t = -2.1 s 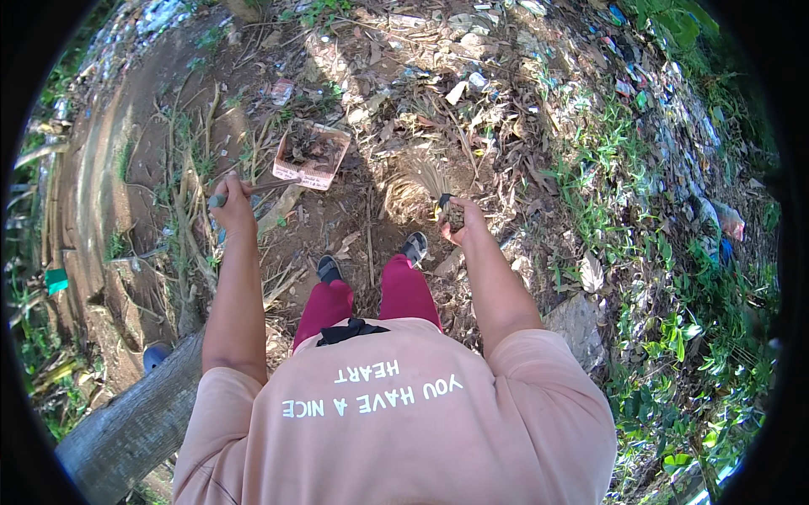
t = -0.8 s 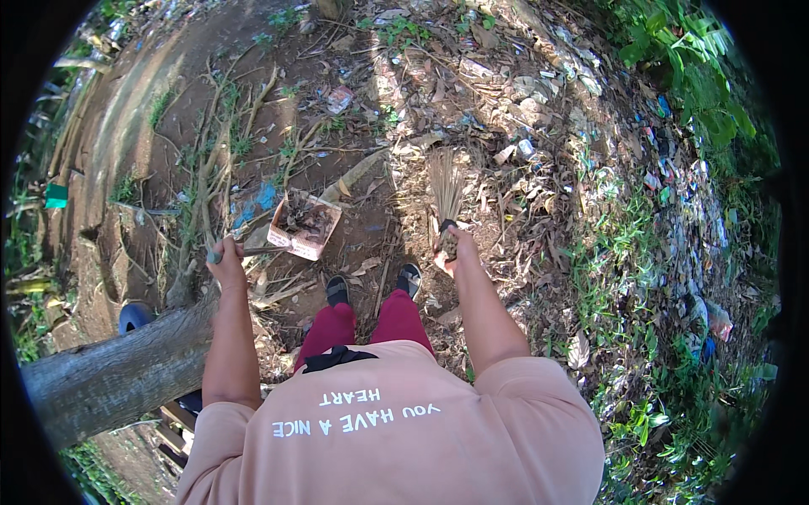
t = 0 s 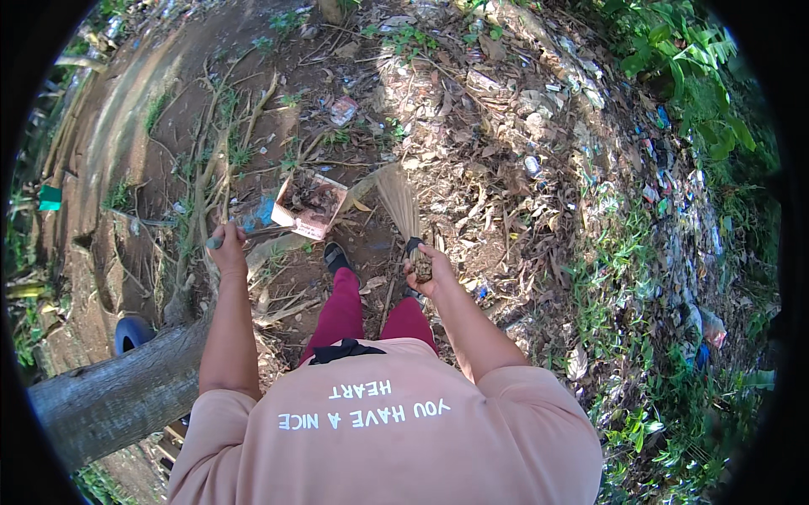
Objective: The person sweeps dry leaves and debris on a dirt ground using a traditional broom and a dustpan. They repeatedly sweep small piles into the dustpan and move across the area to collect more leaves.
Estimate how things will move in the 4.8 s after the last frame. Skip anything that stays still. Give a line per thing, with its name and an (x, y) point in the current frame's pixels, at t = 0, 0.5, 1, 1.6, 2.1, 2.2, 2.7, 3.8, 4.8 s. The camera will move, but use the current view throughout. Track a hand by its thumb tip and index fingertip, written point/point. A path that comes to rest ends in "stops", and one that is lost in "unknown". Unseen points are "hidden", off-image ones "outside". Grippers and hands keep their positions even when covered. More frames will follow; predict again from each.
stick broom with black binding: (406, 218) (336, 185) (328, 155) (380, 126) (264, 105) (302, 93) (326, 83) (304, 57) (350, 58)
pink long-handled dustpan: (308, 205) (269, 187) (237, 187) (254, 153) (280, 127) (278, 122) (297, 93) (278, 65) (268, 52)
left hand: (230, 220)/(237, 232) (193, 207)/(198, 217) (173, 216)/(177, 225) (186, 195)/(192, 200) (202, 177)/(207, 184) (206, 172)/(212, 178) (225, 125)/(231, 128) (206, 79)/(207, 84) (204, 64)/(205, 69)
right hand: (423, 244)/(416, 253) (343, 219)/(341, 227) (322, 183)/(317, 191) (363, 149)/(356, 154) (267, 118)/(262, 127) (305, 106)/(299, 112) (337, 95)/(331, 103) (305, 82)/(298, 89) (357, 67)/(350, 71)

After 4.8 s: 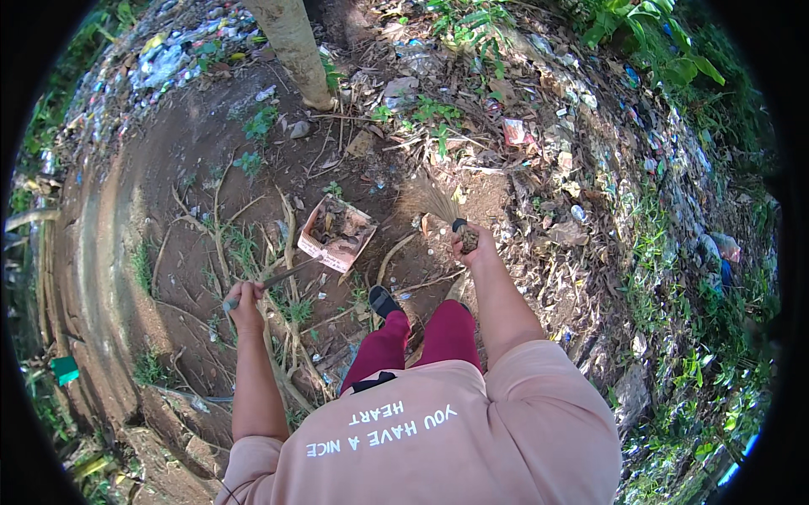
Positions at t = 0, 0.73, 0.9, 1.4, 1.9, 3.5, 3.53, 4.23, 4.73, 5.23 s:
stick broom with black binding: (445, 212) (467, 93) (462, 79) (433, 84) (543, 154) (549, 278) (544, 276) (535, 224) (555, 199) (594, 156)
pink long-handled dustpan: (336, 235) (383, 187) (390, 172) (400, 175) (449, 165) (551, 127) (550, 128) (554, 142) (557, 140) (573, 140)
left hand: (248, 283)/(255, 291) (287, 225)/(293, 234) (295, 217)/(301, 225) (313, 219)/(322, 225) (354, 171)/(360, 180) (517, 83)/(513, 89) (521, 84)/(516, 91) (547, 123)/(537, 119) (551, 122)/(541, 120) (573, 105)/(568, 108)
right hand: (462, 226)/(455, 232) (475, 123)/(472, 129) (469, 120)/(465, 126) (429, 126)/(429, 129) (556, 172)/(550, 176) (526, 278)/(522, 278) (526, 274)/(521, 272) (527, 229)/(522, 222) (537, 209)/(529, 205) (578, 182)/(570, 182)

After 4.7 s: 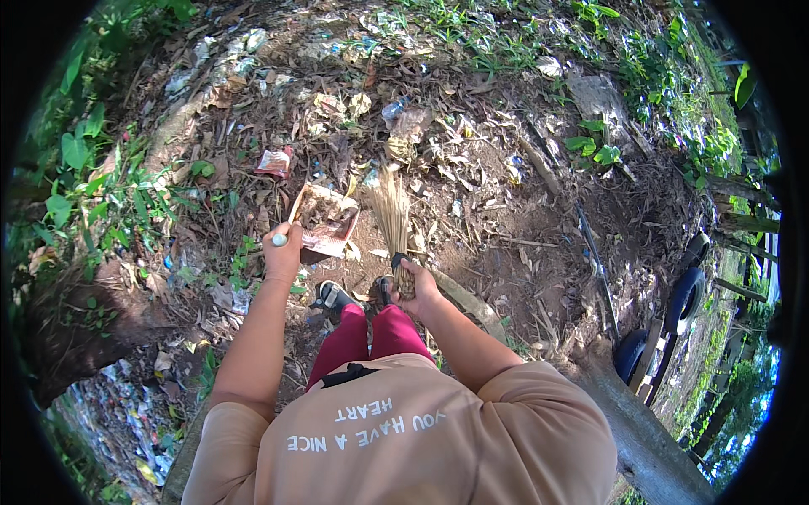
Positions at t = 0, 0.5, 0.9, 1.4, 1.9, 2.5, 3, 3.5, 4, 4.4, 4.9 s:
stick broom with black binding: (394, 227) (353, 164) (515, 217) (398, 127) (510, 137) (427, 97) (379, 128) (387, 140) (376, 159) (335, 88) (401, 92)
pink long-handled dustpan: (324, 221) (328, 204) (363, 169) (372, 158) (376, 151) (375, 142) (350, 138) (304, 91) (211, 88) (253, 75) (367, 74)
left hand: (298, 226)/(297, 242) (274, 186)/(280, 198) (323, 167)/(324, 182) (327, 150)/(328, 162) (318, 141)/(320, 152) (318, 141)/(321, 149) (294, 109)/(296, 119) (228, 84)/(229, 97) (156, 106)/(157, 121) (185, 91)/(190, 99) (304, 67)/(306, 77)
right hand: (403, 263)/(396, 271) (388, 215)/(383, 219) (513, 229)/(507, 234) (406, 163)/(403, 171) (531, 178)/(524, 182) (461, 132)/(458, 139) (376, 147)/(375, 155) (395, 170)/(393, 178) (389, 191)/(389, 198) (358, 121)/(357, 129) (402, 109)/(397, 116)

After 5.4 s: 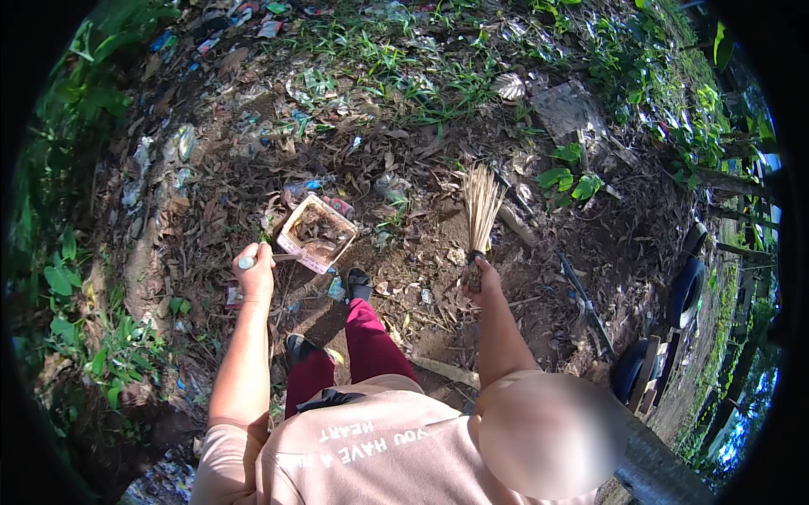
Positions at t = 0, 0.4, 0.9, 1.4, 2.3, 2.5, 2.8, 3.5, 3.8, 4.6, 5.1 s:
stick broom with black binding: (479, 221) (391, 213) (468, 185) (350, 184) (365, 153) (310, 165) (338, 219) (337, 213) (260, 187) (356, 153) (354, 149)
pink long-handled dustpan: (316, 235) (322, 219) (320, 210) (304, 205) (230, 180) (212, 182) (197, 186) (204, 199) (199, 192) (202, 151) (192, 131)
left hand: (265, 244)/(266, 261) (277, 218)/(276, 232) (281, 212)/(280, 226) (249, 204)/(252, 218) (155, 224)/(164, 235) (152, 241)/(162, 251) (146, 249)/(158, 259) (158, 252)/(170, 259) (152, 248)/(165, 255) (142, 216)/(152, 223) (147, 181)/(155, 185)
right hand: (478, 258)/(474, 264) (409, 252)/(406, 254) (462, 201)/(461, 208) (347, 222)/(351, 224) (362, 182)/(365, 186) (328, 195)/(328, 197) (367, 261)/(367, 268) (336, 247)/(338, 253) (253, 207)/(255, 212) (346, 180)/(348, 188) (388, 201)/(396, 189)

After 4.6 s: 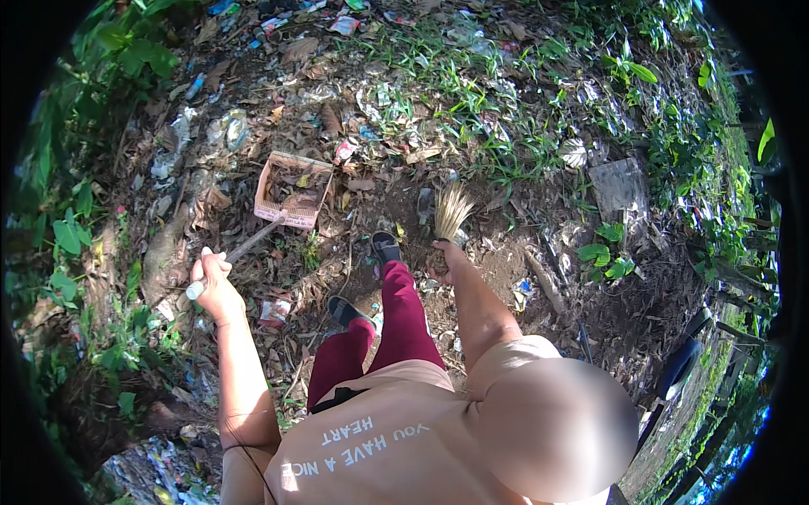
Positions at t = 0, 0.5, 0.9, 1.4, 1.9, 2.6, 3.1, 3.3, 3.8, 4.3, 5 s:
stick broom with black binding: (447, 220) (441, 209) (453, 193) (438, 170) (460, 141) (419, 168) (366, 167) (381, 186) (372, 329) (307, 236) (304, 338)
pink long-handled dustpan: (293, 191) (280, 158) (341, 148) (358, 154) (356, 145) (343, 157) (271, 243) (216, 277) (336, 447) (369, 399) (341, 438)
left hand: (206, 254)/(219, 266) (217, 214)/(226, 218) (265, 183)/(277, 198) (320, 177)/(322, 195) (315, 171)/(316, 187) (311, 182)/(315, 195) (132, 214)/(161, 231) (46, 263)/(80, 280) (228, 389)/(237, 399) (300, 432)/(322, 431) (322, 467)/(341, 461)
right hand: (432, 245)/(432, 252) (467, 275)/(474, 261) (447, 230)/(450, 235) (431, 204)/(433, 211) (477, 181)/(475, 181) (414, 199)/(415, 204) (421, 213)/(415, 200) (437, 228)/(435, 216) (427, 313)/(434, 319) (321, 223)/(328, 226) (312, 317)/(321, 321)

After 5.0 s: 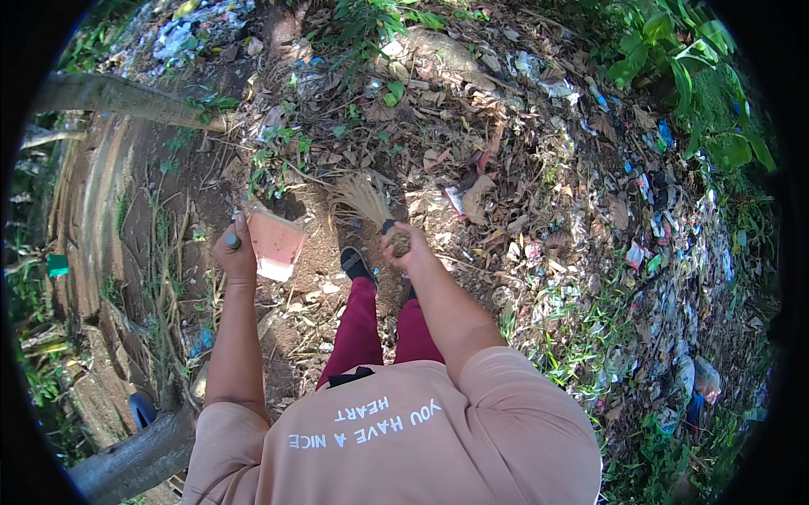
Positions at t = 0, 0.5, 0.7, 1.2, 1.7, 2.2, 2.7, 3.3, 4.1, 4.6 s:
stick broom with black binding: (375, 212) (383, 204) (436, 180) (260, 161) (413, 131) (454, 132) (451, 109) (451, 95) (480, 112) (492, 135)
pink long-handled dustpan: (274, 246) (297, 198) (289, 198) (285, 187) (264, 184) (318, 146) (370, 121) (383, 116) (391, 115) (413, 88)
left hand: (240, 220)/(245, 241) (250, 180)/(256, 201) (242, 174)/(249, 195) (222, 220)/(233, 237) (223, 183)/(228, 205) (254, 135)/(253, 162) (311, 98)/(312, 117) (327, 89)/(324, 107) (341, 62)/(333, 78) (372, 44)/(365, 58)
right hand: (397, 224)/(391, 233) (408, 226)/(404, 236) (438, 206)/(433, 212) (271, 173)/(269, 182) (402, 178)/(398, 183) (432, 166)/(428, 172) (450, 130)/(442, 135) (462, 114)/(455, 116) (483, 146)/(476, 150) (479, 201)/(483, 203)

